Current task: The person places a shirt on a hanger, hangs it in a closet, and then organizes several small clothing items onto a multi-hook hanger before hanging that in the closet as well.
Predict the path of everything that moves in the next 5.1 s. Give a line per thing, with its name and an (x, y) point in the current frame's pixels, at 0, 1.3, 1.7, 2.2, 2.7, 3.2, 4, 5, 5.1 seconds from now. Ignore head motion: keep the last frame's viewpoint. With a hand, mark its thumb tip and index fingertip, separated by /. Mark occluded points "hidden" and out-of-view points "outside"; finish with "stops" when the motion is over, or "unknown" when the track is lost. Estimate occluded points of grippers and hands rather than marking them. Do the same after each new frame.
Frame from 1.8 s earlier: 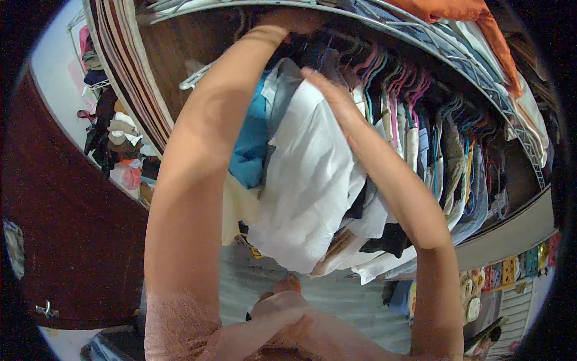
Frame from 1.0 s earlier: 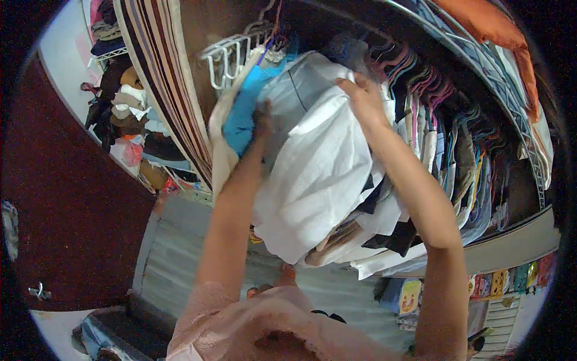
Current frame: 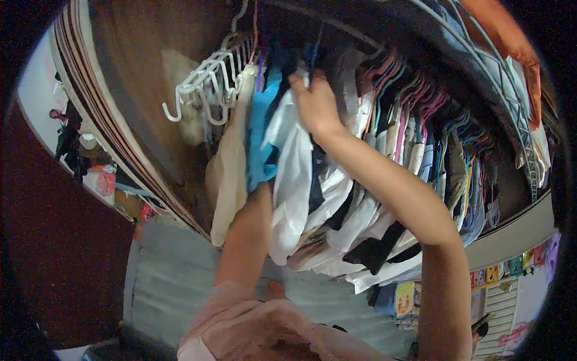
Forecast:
white shirt on a hanger: (291, 167) (260, 161) (259, 179) (260, 215) (260, 215) hidden hidden hidden hidden
left hand: (286, 173)/(274, 169) (291, 211)/(253, 170) (306, 218)/(266, 185) (363, 229)/(335, 198) outside outside unknown
right hand: (295, 75)/(303, 85) (353, 123)/(382, 98) (322, 112)/(353, 80) (348, 144)/(363, 96) outside outside unknown

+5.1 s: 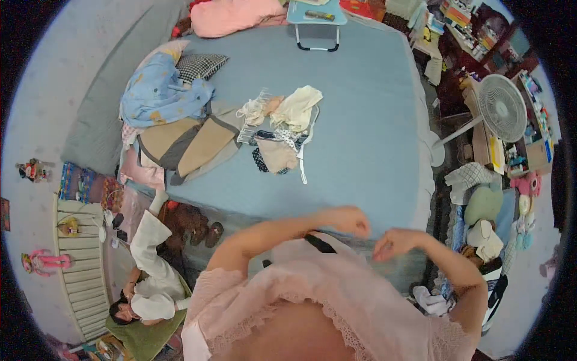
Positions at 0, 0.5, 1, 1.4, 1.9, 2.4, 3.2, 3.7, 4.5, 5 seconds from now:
white multi-hook hanger: (252, 116) (257, 116) (257, 115) (273, 102) (295, 76) (313, 65) (352, 69) (344, 76) (338, 94) (346, 78)
cream camisole: (298, 106) (298, 106) (298, 106) (298, 106) (298, 106) (298, 106) (298, 106) (298, 106) (302, 113) (294, 79)
small ivory undergarment: (253, 111) (253, 111) (247, 111) (255, 104) (287, 90) (301, 75) (304, 94) (320, 131) (315, 158) (315, 158)
left hand: (364, 237)/(363, 235) (247, 141)/(243, 144) (263, 141)/(259, 144) (277, 128)/(273, 125) (307, 125)/(309, 116) (300, 84)/(301, 73) (298, 83)/(303, 69) (323, 125)/(328, 114) (294, 142)/(292, 139) (302, 74)/(310, 75)
right hand: (380, 263)/(376, 260) (311, 185)/(315, 185) (273, 161)/(274, 161) (285, 137)/(286, 137) (307, 109)/(310, 112) (332, 88)/(328, 96) (366, 103)/(351, 108) (357, 109)/(343, 114) (352, 126)/(345, 134) (344, 108)/(346, 113)

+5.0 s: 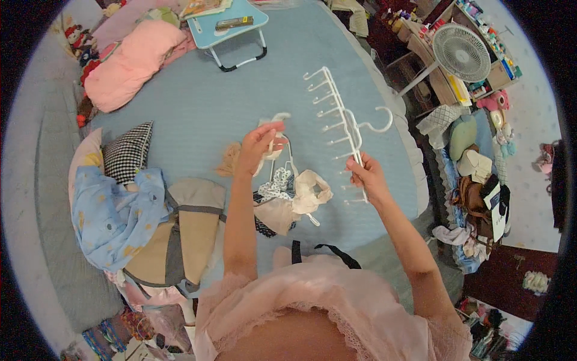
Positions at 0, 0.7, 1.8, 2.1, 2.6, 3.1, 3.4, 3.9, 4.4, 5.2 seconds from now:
white multi-hook hanger: (344, 128) (367, 100) (398, 130) (406, 132) (399, 128) (371, 151) (364, 157) (397, 138) (411, 127) (415, 117)
cream camisole: (269, 144) (326, 221) (351, 240) (350, 254) (345, 245) (339, 227) (336, 223) (342, 205) (358, 172) (361, 183)
white polka-dot scarf: (276, 185) (276, 185) (276, 185) (276, 185) (276, 185) (276, 185) (276, 185) (276, 185) (276, 185) (300, 152)
left hand: (275, 133)/(281, 126) (313, 154)/(307, 133) (375, 204)/(377, 192) (370, 211)/(366, 208) (361, 195)/(366, 193) (348, 179)/(353, 162) (343, 182)/(349, 170) (260, 171)/(260, 169) (279, 209)/(277, 202) (296, 86)/(303, 61)
right hand: (351, 162)/(351, 164) (345, 143)/(351, 131) (388, 184)/(390, 172) (395, 189)/(397, 175) (392, 189)/(396, 178) (379, 211)/(382, 198) (375, 218)/(376, 204) (396, 191)/(397, 177) (409, 182)/(412, 170) (408, 173)/(409, 158)

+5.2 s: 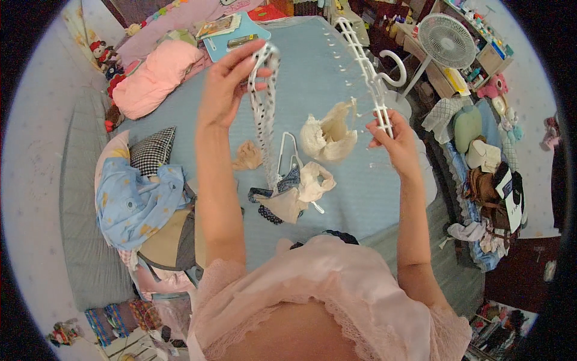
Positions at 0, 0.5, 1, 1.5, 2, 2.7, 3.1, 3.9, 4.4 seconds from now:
white multi-hook hanger: (370, 79) (374, 64) (401, 46) (399, 44) (392, 53) (413, 61) (453, 60) (411, 64) (379, 89)
cream camisole: (328, 135) (342, 148) (355, 126) (358, 132) (351, 133) (354, 147) (388, 127) (345, 138) (356, 164)
white polka-dot scarf: (263, 99) (290, 90) (309, 89) (323, 88) (325, 85) (331, 68) (337, 71) (351, 71) (320, 107)
left hand: (257, 61)/(264, 49) outside unknown
right hand: (374, 127)/(375, 116) (386, 115)/(383, 100) (411, 93)/(408, 81) (406, 93)/(405, 82) (402, 102)/(401, 90) (426, 106)/(421, 90) (459, 102)/(455, 89) (426, 115)/(421, 99) (405, 138)/(401, 125)

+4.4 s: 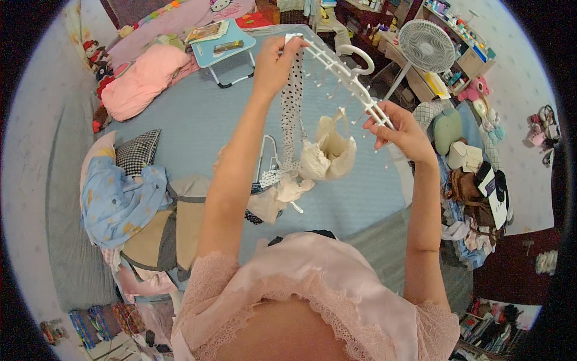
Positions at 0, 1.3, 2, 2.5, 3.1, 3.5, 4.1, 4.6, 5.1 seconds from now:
white multi-hook hanger: (349, 83) (383, 72) (358, 79) (337, 96) (332, 107) (340, 98) (390, 83) (363, 115) (347, 106)
cream camisole: (328, 153) (350, 128) (311, 140) (318, 172) (304, 155) (307, 177) (327, 138) (327, 147) (313, 139)
white polka-dot scarf: (292, 99) (275, 107) (277, 113) (289, 123) (284, 137) (280, 145) (318, 100) (320, 120) (315, 110)
navy patterned scarf: (259, 187) (259, 187) (259, 187) (259, 187) (259, 187) (259, 187) (259, 187) (251, 167) (246, 87)
left hand: (297, 43)/(302, 46) (225, 114)/(224, 127) (289, 68)/(298, 70) (303, 79)/(305, 83) (300, 109)/(295, 96) (297, 121)/(285, 100) (275, 160)/(271, 156) (271, 197)/(272, 193) (266, 143)/(269, 142)
right hand: (374, 127)/(370, 116) (375, 100)/(381, 88) (372, 123)/(370, 119) (358, 137)/(355, 132) (357, 147)/(355, 142) (369, 142)/(364, 134) (409, 129)/(405, 122) (371, 150)/(371, 148) (354, 142)/(355, 139)

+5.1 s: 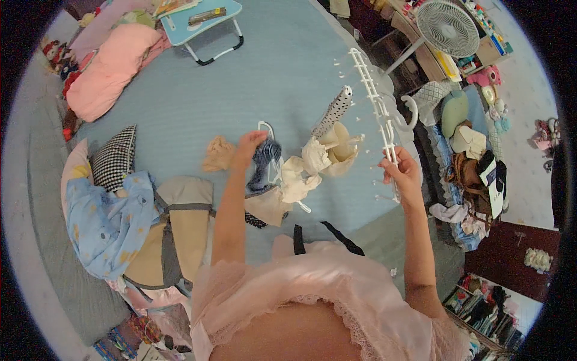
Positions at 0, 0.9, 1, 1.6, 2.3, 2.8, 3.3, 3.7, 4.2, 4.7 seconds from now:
white multi-hook hanger: (377, 110) (386, 85) (383, 91) (424, 99) (437, 112) (439, 133) (434, 144) (422, 150) (419, 149) (391, 157)
cream camisole: (331, 152) (355, 148) (354, 173) (350, 166) (397, 163) (356, 205) (373, 219) (358, 219) (348, 234) (354, 220)
white polka-dot scarf: (334, 112) (351, 84) (351, 90) (374, 107) (409, 106) (377, 136) (360, 171) (355, 162) (348, 165) (322, 199)
navy patterned scarf: (264, 162) (378, 358) (378, 358) outside (120, 164) (331, 327) (382, 314) (373, 313) (365, 341) (341, 351)
left hand: (263, 139)/(265, 137) (340, 176)/(342, 152) (343, 168)/(344, 144) (142, 133)/(160, 138) unknown
right hand: (384, 162)/(384, 154) (373, 143)/(379, 118) (366, 151)/(373, 124) (401, 142)/(412, 124) (431, 148)/(429, 142) (445, 186)/(441, 177) (446, 203)/(439, 187) (437, 208)/(430, 190) (436, 213)/(431, 194) (421, 192)/(421, 177)

